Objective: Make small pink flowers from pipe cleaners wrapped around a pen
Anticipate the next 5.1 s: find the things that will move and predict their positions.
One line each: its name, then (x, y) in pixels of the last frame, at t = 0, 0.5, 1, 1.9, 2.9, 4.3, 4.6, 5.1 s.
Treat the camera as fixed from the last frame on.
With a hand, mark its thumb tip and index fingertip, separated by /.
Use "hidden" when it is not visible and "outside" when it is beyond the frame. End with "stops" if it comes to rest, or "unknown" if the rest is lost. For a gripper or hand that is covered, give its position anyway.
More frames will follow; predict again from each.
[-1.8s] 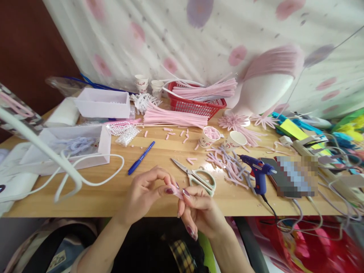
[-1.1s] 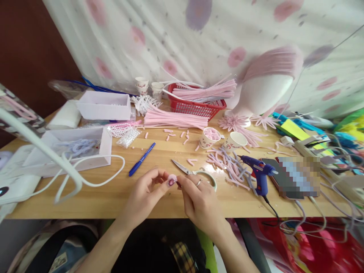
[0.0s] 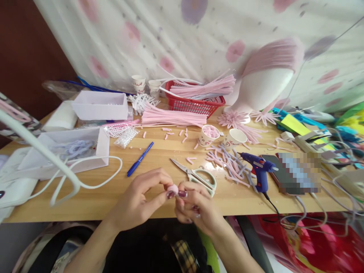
small pink pipe cleaner flower: (173, 190) (170, 183) (175, 178) (176, 184) (176, 183) (177, 170) (178, 174) (184, 173)
left hand: (171, 187)/(173, 194) (171, 184)/(171, 180) (169, 194)/(180, 180) (169, 192)/(168, 182) (170, 190)/(175, 183) (176, 166)/(178, 173) (176, 165)/(177, 173) (180, 180)/(183, 177)
right hand: (178, 193)/(184, 204) (180, 189)/(169, 186) (183, 189)/(175, 182) (180, 189)/(171, 177) (175, 181)/(169, 178) (180, 178)/(177, 163) (183, 180)/(178, 163) (182, 180)/(181, 164)

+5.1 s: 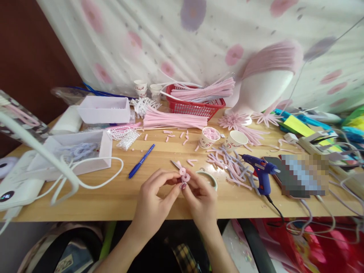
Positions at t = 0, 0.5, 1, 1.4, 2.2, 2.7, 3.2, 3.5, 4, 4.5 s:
small pink pipe cleaner flower: (184, 175) (180, 173) (183, 172) (185, 178) (187, 178) (175, 175) (175, 177) (172, 176) (170, 176) (169, 178)
left hand: (180, 182)/(183, 179) (177, 181)/(183, 180) (180, 182)/(181, 179) (182, 185)/(182, 189) (188, 179)/(188, 191) (175, 173)/(172, 179) (175, 180)/(175, 171) (173, 181)/(173, 172) (173, 174)/(175, 173) (170, 176)/(170, 179)
right hand: (182, 182)/(181, 166) (184, 184)/(182, 164) (184, 183)/(182, 169) (187, 179)/(183, 183) (190, 180)/(186, 185) (184, 183)/(178, 179) (183, 181)/(177, 179) (181, 183)/(173, 178) (176, 183)/(169, 181) (174, 185)/(167, 182)

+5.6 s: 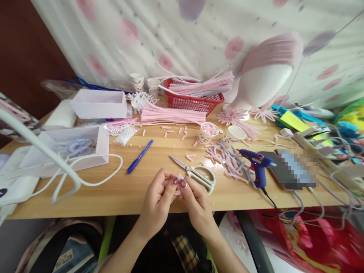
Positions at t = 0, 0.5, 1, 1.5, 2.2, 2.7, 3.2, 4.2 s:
small pink pipe cleaner flower: (178, 185) (182, 180) (179, 179) (177, 178) (181, 178) (181, 179) (180, 184) (176, 181)
left hand: (178, 177)/(177, 184) (169, 175)/(167, 187) (170, 188)/(179, 186) (167, 185)/(176, 185) (173, 188)/(180, 184) (173, 189)/(182, 187) (174, 188)/(174, 189) (173, 177)/(171, 190)
right hand: (181, 181)/(183, 199) (184, 183)/(182, 194) (182, 186)/(178, 194) (180, 189)/(179, 193) (182, 179)/(177, 188) (178, 178)/(177, 181) (180, 179)/(183, 191) (179, 180)/(176, 187)

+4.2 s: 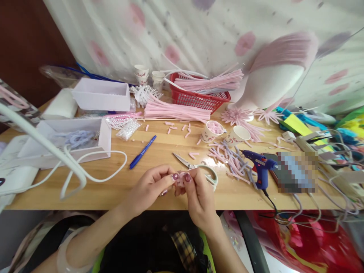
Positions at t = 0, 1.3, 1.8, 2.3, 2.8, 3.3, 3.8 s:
small pink pipe cleaner flower: (181, 180) (188, 181) (180, 182) (180, 182) (175, 179) (173, 181) (184, 192)
left hand: (179, 176)/(176, 188) (186, 182)/(186, 194) (179, 174)/(178, 189) (178, 174)/(175, 191) (178, 176)/(178, 180) (175, 177)/(177, 180) (187, 195)/(188, 183)
right hand: (184, 179)/(181, 186) (190, 180)/(188, 184) (188, 175)/(186, 184) (185, 180)/(183, 181) (189, 184)/(180, 178) (189, 186)/(177, 179) (194, 176)/(188, 187)

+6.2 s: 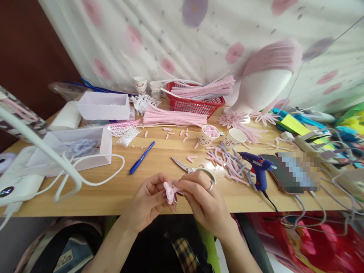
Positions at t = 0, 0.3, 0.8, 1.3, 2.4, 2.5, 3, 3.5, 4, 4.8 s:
small pink pipe cleaner flower: (169, 192) (172, 200) (172, 191) (165, 175) (176, 166) (176, 166) (168, 160) (179, 167) (179, 174) (173, 182)
white-handled scissors: (194, 173) (194, 173) (192, 172) (201, 173) (191, 176) (192, 173) (192, 172) (196, 170) stops
left hand: (172, 192)/(170, 186) (177, 196)/(175, 197) (170, 189)/(174, 193) (157, 175)/(163, 175) (174, 173)/(181, 173) (171, 170)/(178, 171) (169, 158)/(158, 156) (178, 164)/(172, 166) (180, 172)/(183, 181) (170, 173)/(174, 186)
right hand: (185, 191)/(172, 186) (187, 201)/(173, 205) (192, 185)/(189, 185) (206, 185)/(205, 179) (191, 184)/(200, 184) (194, 180)/(203, 180) (195, 174)/(195, 175) (185, 167)/(185, 179) (183, 168)/(181, 186) (177, 174)/(178, 192)

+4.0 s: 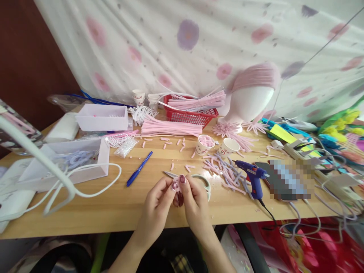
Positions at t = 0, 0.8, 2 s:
small pink pipe cleaner flower: (177, 184) (171, 193) (169, 191)
left hand: (178, 182)/(181, 192) (169, 184)/(172, 198) (164, 182)/(172, 193)
right hand: (181, 178)/(179, 196) (176, 184)/(177, 203) (173, 182)/(174, 200)

